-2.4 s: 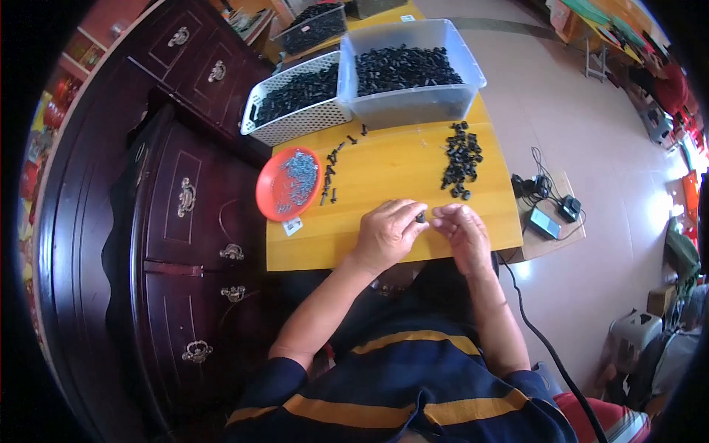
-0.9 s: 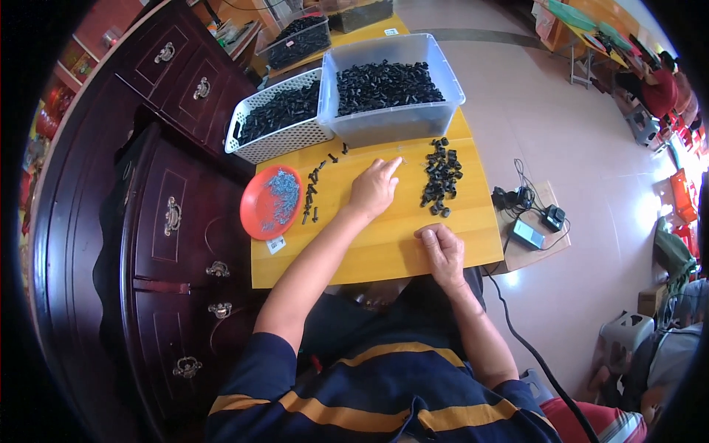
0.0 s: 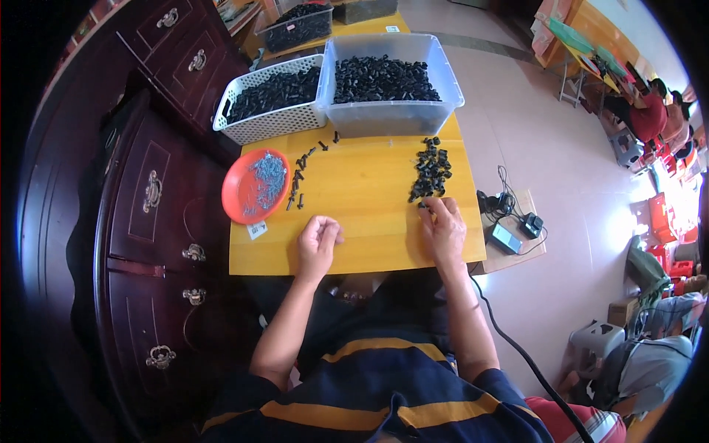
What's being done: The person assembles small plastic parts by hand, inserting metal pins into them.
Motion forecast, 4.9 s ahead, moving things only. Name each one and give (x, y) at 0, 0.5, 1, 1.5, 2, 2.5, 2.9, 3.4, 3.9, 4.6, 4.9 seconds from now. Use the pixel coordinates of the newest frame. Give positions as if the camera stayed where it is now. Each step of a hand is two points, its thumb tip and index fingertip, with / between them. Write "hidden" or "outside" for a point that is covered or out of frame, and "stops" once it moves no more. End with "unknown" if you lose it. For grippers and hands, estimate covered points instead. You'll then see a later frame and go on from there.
small black plastic housing: (422, 205) (423, 205) (424, 204) (425, 208) (425, 212) (410, 226) (412, 230) (432, 223) (425, 223) (418, 225) (414, 227)
left hand: (335, 223)/(335, 226) (341, 228)/(338, 225) (345, 230)/(342, 228) (343, 228)/(342, 226) (346, 229)/(346, 223) (396, 228)/(396, 225) (407, 231)/(406, 229) (414, 203)/(412, 192) (396, 206)/(398, 200) (409, 224)/(412, 216) (405, 227)/(405, 222)
right hand: (426, 213)/(429, 204) (424, 209)/(425, 204) (432, 206)/(429, 197) (433, 206)/(436, 199) (430, 213)/(431, 209) (416, 228)/(415, 222) (414, 233)/(412, 229) (438, 223)/(433, 219) (431, 224)/(426, 220) (423, 226)/(420, 222) (418, 229)/(417, 225)

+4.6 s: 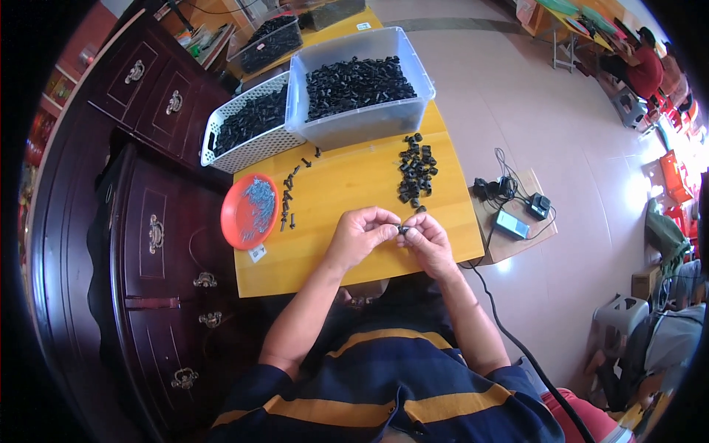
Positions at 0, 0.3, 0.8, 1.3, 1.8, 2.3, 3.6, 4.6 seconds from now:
small black plastic housing: (403, 230) (400, 233) (392, 236) (394, 230) (378, 227) (370, 232) hidden hidden
left hand: (394, 230)/(397, 222) (391, 234)/(390, 229) (388, 239)/(387, 237) (388, 240)/(390, 215) (380, 237)/(380, 217) (370, 242)/(372, 223) (392, 209)/(392, 203) (396, 164)/(396, 158)
right hand: (410, 231)/(408, 226) (406, 234)/(405, 229) (395, 240)/(397, 236) (400, 234)/(394, 231) (407, 229)/(392, 230) (422, 222)/(409, 223) (414, 226)/(403, 227) (402, 232)/(398, 223)

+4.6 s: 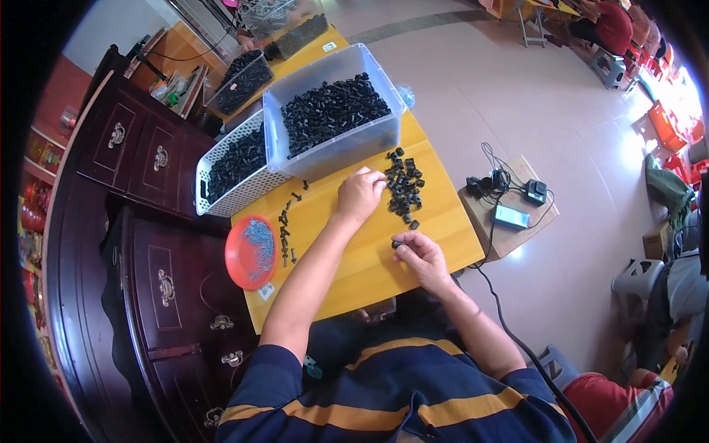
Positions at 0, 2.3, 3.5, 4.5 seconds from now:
small black plastic housing: (395, 244) (402, 245) (410, 240) (403, 242)
small black plastic insert: hidden hidden (393, 219) (397, 244)
left hand: (384, 183)/(383, 177) (397, 247)/(396, 242) (389, 225)/(390, 214) (391, 245)/(392, 242)
right hand: (400, 249)/(395, 241) (407, 246)/(404, 242) (417, 238)/(414, 232) (409, 241)/(406, 236)

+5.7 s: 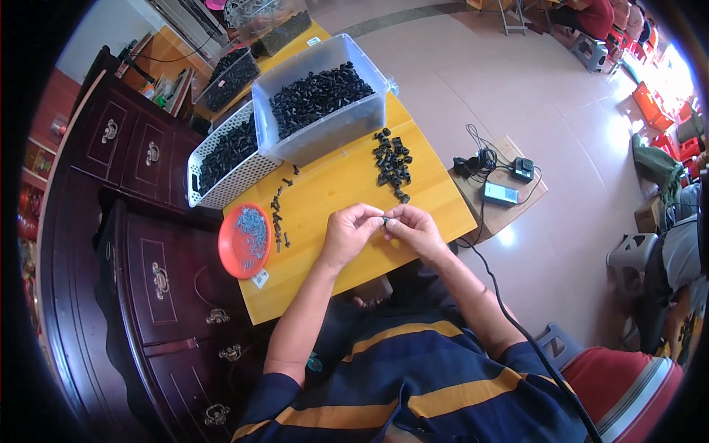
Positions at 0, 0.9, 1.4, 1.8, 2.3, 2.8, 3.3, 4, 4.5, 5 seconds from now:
small black plastic housing: (384, 220) (362, 225) (298, 235) (271, 222) hidden hidden hidden hidden hidden hidden
small black plastic housing: (404, 199) (403, 199) (408, 196) (411, 198) (391, 217) (385, 223) (385, 221) (385, 221) (393, 218) (389, 223)
left hand: (379, 218)/(381, 215) (369, 232)/(363, 218) (306, 243)/(301, 235) (275, 230)/(273, 219) (258, 227)/(265, 225) (206, 172)/(207, 156) (338, 187)/(339, 173) (346, 176)/(340, 176) (377, 223)/(377, 219) (385, 227)/(384, 222)
right hand: (388, 222)/(386, 220) (410, 207)/(415, 198) (405, 202)/(412, 193) (409, 205)/(417, 198) (394, 222)/(394, 213) (392, 227)/(389, 219) stops

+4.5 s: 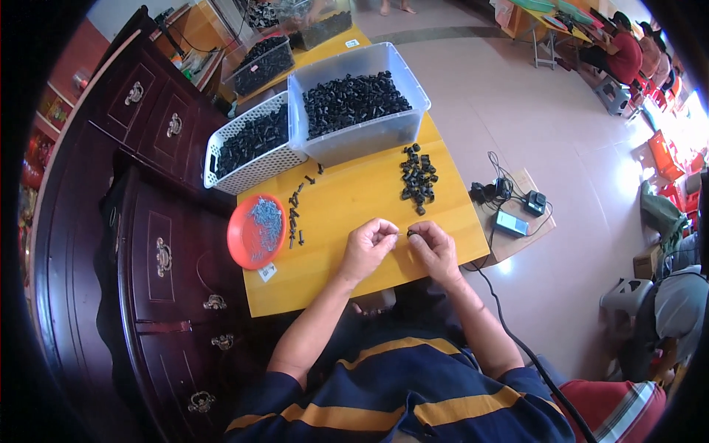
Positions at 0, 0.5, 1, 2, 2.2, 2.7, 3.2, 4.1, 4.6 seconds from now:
small black plastic housing: (411, 234) (408, 239) (409, 237) (410, 235) (402, 235) (384, 248) (385, 252) (362, 237) (351, 247)
left hand: (395, 236)/(395, 232) (403, 242)/(403, 237) (404, 198)/(400, 187) (375, 234)/(376, 232) (376, 243)/(378, 238) (374, 251)/(377, 245) (377, 254)/(379, 251) (361, 249)/(357, 227) (356, 251)/(351, 236)
right hand: (413, 240)/(412, 232) (411, 243)/(408, 236) (413, 241)/(409, 236) (413, 239)/(409, 233) (405, 239)/(402, 232) (389, 250)/(386, 245) (389, 253)/(388, 251) (370, 237)/(364, 238) (373, 238)/(364, 244)

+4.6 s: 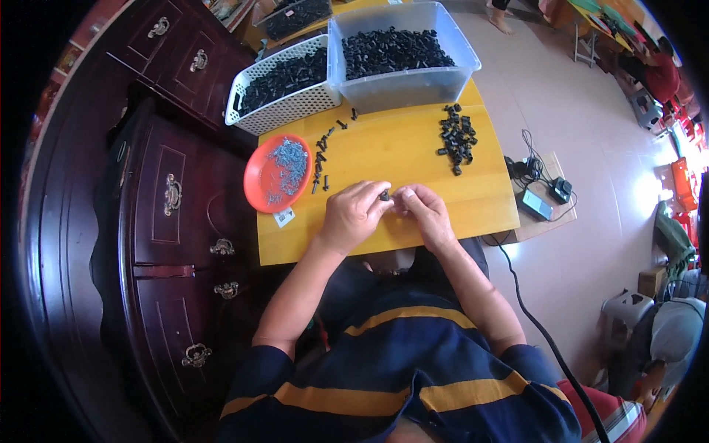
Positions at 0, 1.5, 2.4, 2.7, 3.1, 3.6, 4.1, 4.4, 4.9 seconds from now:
pinch of small metal pins: hidden hidden hidden hidden (270, 186) (329, 153) (400, 121) (400, 121) hidden
left hand: (388, 202)/(386, 185) (262, 176)/(265, 172) (273, 197)/(271, 187) (270, 198)/(270, 189) (270, 189)/(268, 183) (357, 150)/(360, 144) (367, 155)/(367, 139) (386, 141)/(386, 122) (390, 136)/(386, 134)

